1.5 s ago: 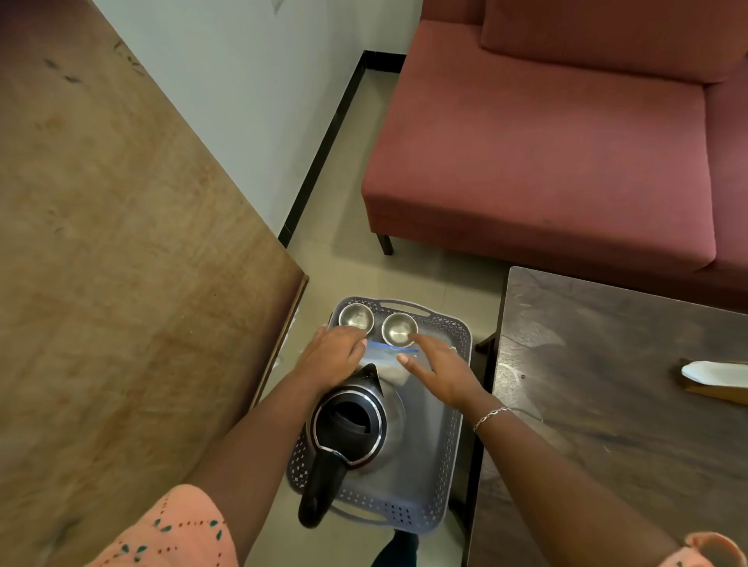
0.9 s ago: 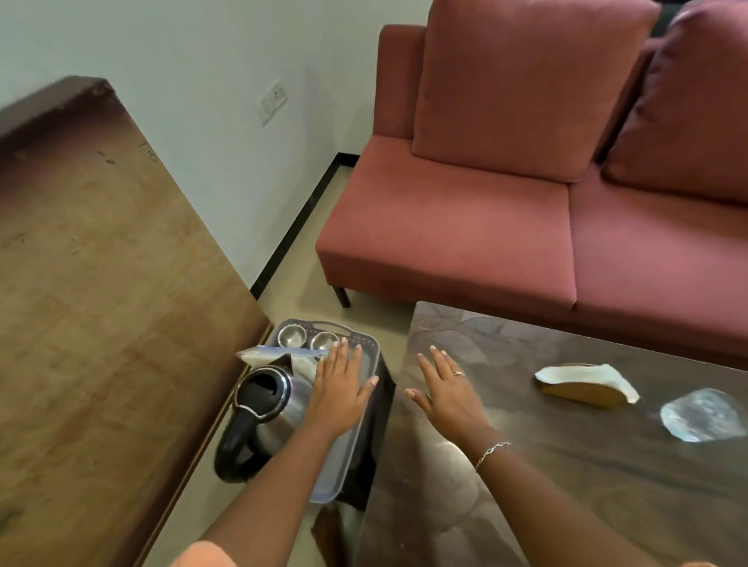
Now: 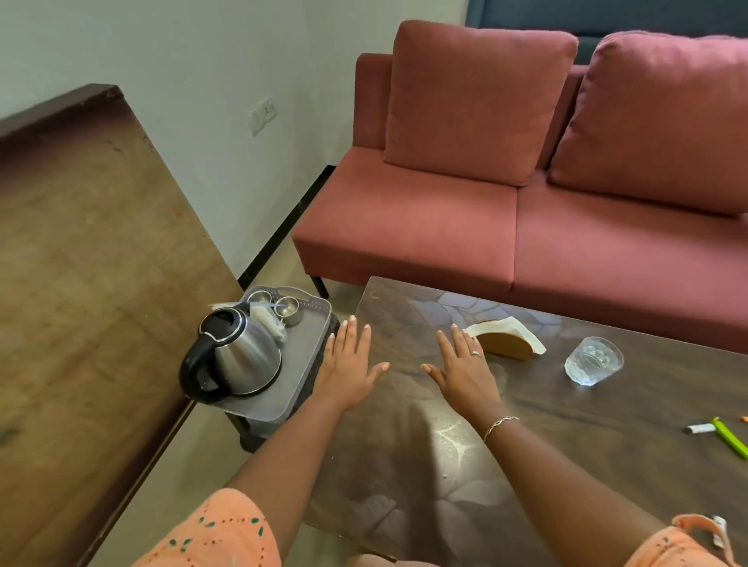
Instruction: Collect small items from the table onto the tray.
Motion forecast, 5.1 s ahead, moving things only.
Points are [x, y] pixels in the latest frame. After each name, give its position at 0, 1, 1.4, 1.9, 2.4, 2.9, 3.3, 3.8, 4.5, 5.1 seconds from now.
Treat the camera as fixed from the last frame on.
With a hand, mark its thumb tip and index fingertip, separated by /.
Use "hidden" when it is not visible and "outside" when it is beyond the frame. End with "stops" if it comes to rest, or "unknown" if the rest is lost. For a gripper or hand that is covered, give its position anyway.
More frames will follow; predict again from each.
mint green measuring scoop: hidden outside outside outside outside outside outside outside [587, 429] [406, 386]
small white bottle with pink cap: hidden outside outside outside outside outside outside outside [685, 507] [482, 421]
left hand: [383, 357]/[363, 319] [614, 475]/[589, 414] [742, 497]/[710, 434] outside outside outside outside outside [551, 435]/[546, 425] [385, 403]/[375, 395]
right hand: [423, 360]/[440, 328] [667, 501]/[676, 484] outside outside outside outside outside outside [679, 505]/[676, 517] [486, 420]/[484, 421]

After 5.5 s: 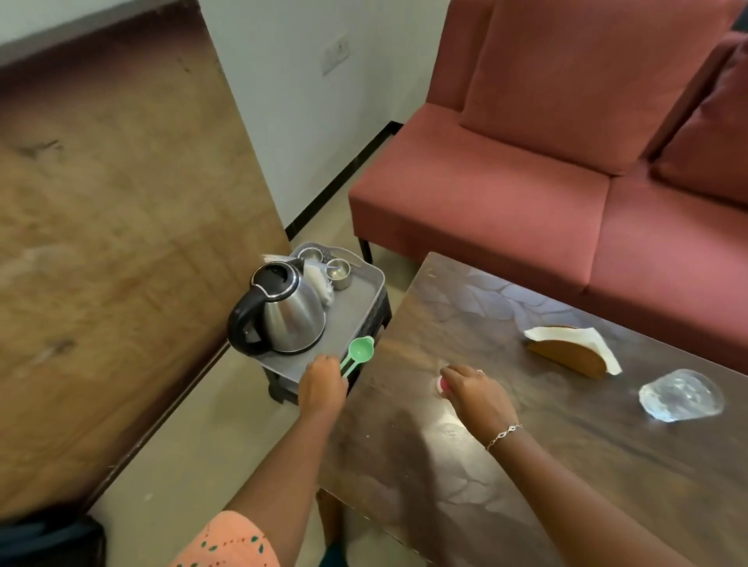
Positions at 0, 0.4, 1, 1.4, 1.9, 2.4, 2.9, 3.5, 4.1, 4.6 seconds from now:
mint green measuring scoop: [358, 352] [299, 347] [319, 344] [322, 352] stops
small white bottle with pink cap: [443, 385] [353, 334] [334, 334] [322, 361] [312, 372] stops
left hand: [335, 371]/[330, 366] [281, 355]/[285, 346] [301, 380]/[299, 376] [298, 362]/[306, 360] [296, 361]/[303, 361] [393, 413]/[389, 374] [554, 480]/[544, 427] [707, 523]/[711, 487] outside outside
right hand: [442, 376]/[440, 377] [358, 327]/[356, 323] [337, 333]/[334, 329] [325, 356]/[326, 354] [319, 389]/[319, 374] [400, 409]/[409, 369] [583, 527]/[615, 478] outside outside outside

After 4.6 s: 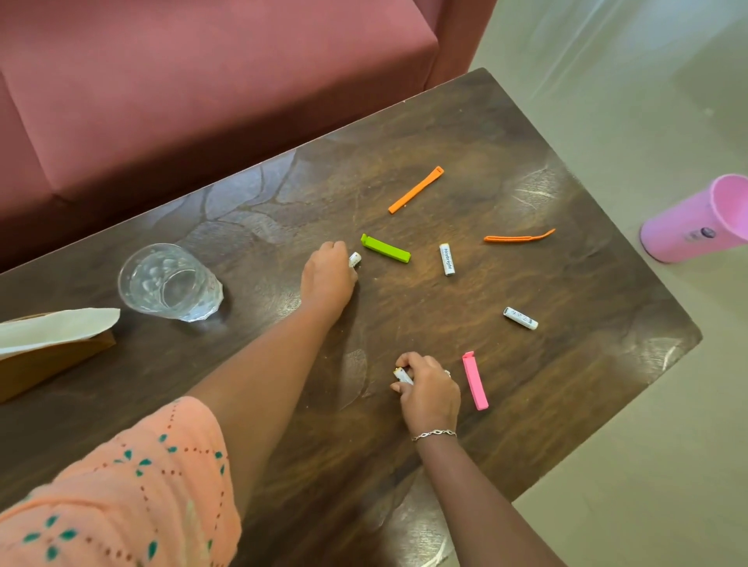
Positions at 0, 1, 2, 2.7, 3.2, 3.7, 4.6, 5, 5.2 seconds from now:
white battery: [403, 376] outside outside outside outside outside outside stops
white battery: [353, 261] outside hidden hidden outside stops
left hand: [344, 267]/[337, 261] outside outside outside outside outside [104, 493]/[78, 437] [269, 386]/[250, 334] [325, 349]/[314, 293]
right hand: [398, 379]/[398, 361] outside outside outside outside outside [166, 437]/[148, 388] [367, 351]/[377, 318] [481, 336]/[481, 313]

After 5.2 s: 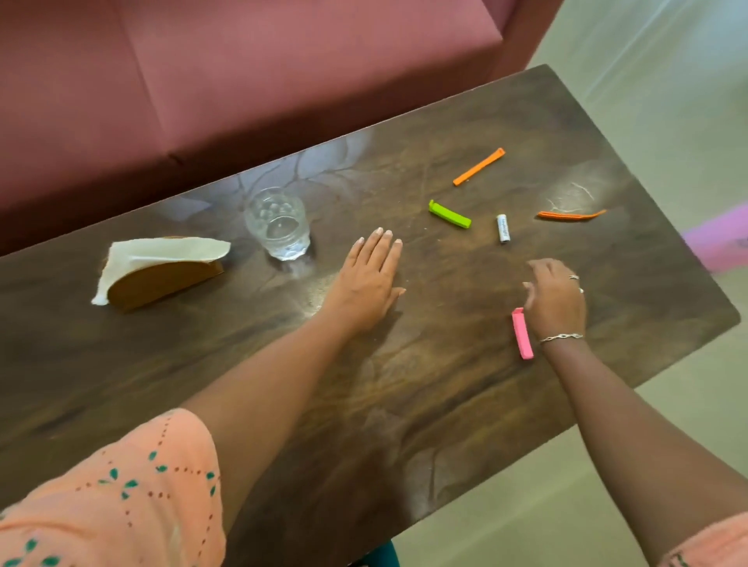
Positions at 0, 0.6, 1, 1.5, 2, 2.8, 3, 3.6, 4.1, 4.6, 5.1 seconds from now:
white battery: [503, 228] [503, 228] hidden hidden hidden outside outside hidden hidden hidden hidden
white battery: [562, 286] [561, 286] [555, 285] [569, 290] [422, 309] [53, 388] outside outside outside outside outside
left hand: [403, 286]/[398, 238] [484, 221]/[487, 223] [508, 231]/[510, 228] [486, 253]/[486, 254] [343, 316]/[347, 318] outside outside outside outside outside outside
right hand: [536, 292]/[536, 273] [572, 294]/[570, 291] [567, 287]/[566, 285] [573, 294]/[574, 291] [421, 314]/[423, 310] [49, 393]/[57, 386] outside outside outside outside outside

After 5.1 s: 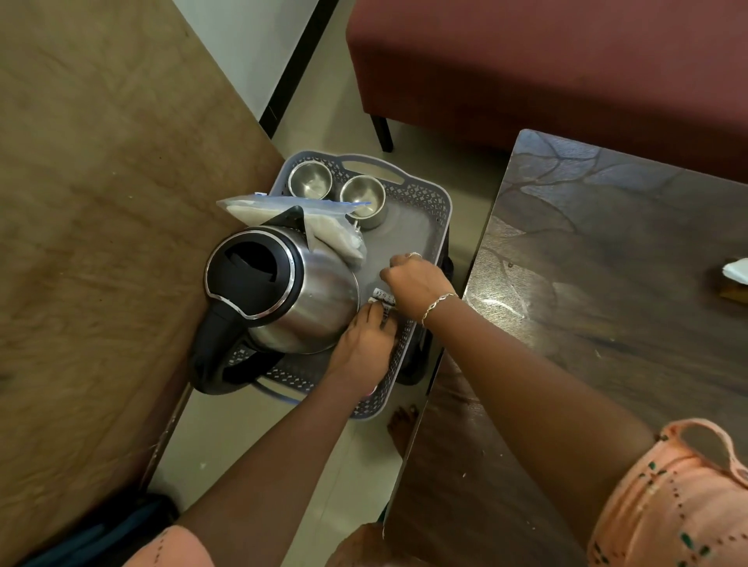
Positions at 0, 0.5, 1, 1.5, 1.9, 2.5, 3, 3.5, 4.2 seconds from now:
white battery: [383, 296] [398, 292] stops
left hand: [382, 336]/[387, 314] [386, 322]/[392, 282] [646, 379]/[622, 309] outside outside outside outside outside outside
right hand: [404, 279]/[399, 280] [461, 303]/[471, 257] [669, 371]/[699, 314] outside outside outside outside outside outside

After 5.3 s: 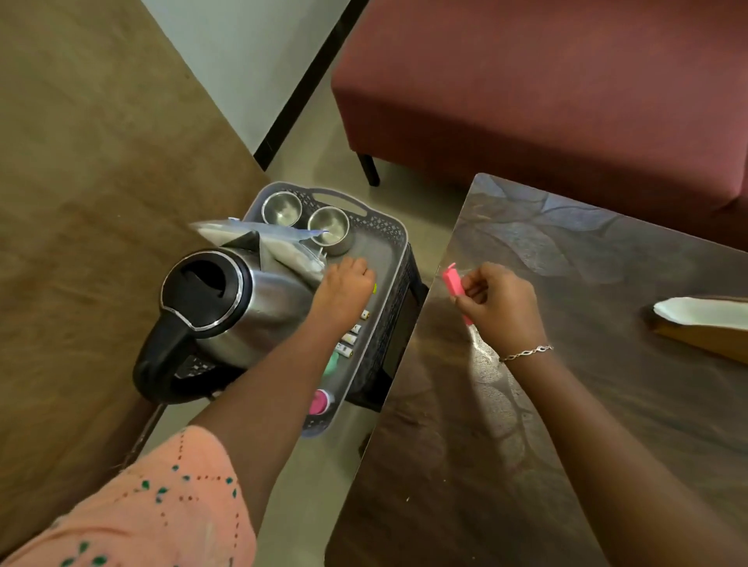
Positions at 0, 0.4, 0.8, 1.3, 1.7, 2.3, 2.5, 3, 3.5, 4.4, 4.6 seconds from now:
lime green bag clip: [373, 288] [373, 301] [331, 294] [335, 307] [335, 307] [335, 307] [335, 307] [335, 307] hidden hidden hidden
pink bag clip: [456, 289] [445, 273] [389, 252] [341, 285] [339, 294] [342, 301] [342, 301] [342, 301] hidden hidden hidden
left hand: [357, 283]/[358, 279] [355, 303]/[353, 315] [356, 321]/[356, 329] [352, 332]/[358, 330] [348, 334]/[354, 331] [375, 330]/[373, 296] [467, 361]/[447, 310] outside outside outside outside
right hand: [457, 291]/[464, 289] [441, 276]/[448, 268] [381, 253]/[387, 250] [334, 275]/[355, 278] [351, 284]/[353, 283] [412, 291]/[404, 257] [489, 323]/[494, 277] outside outside outside outside

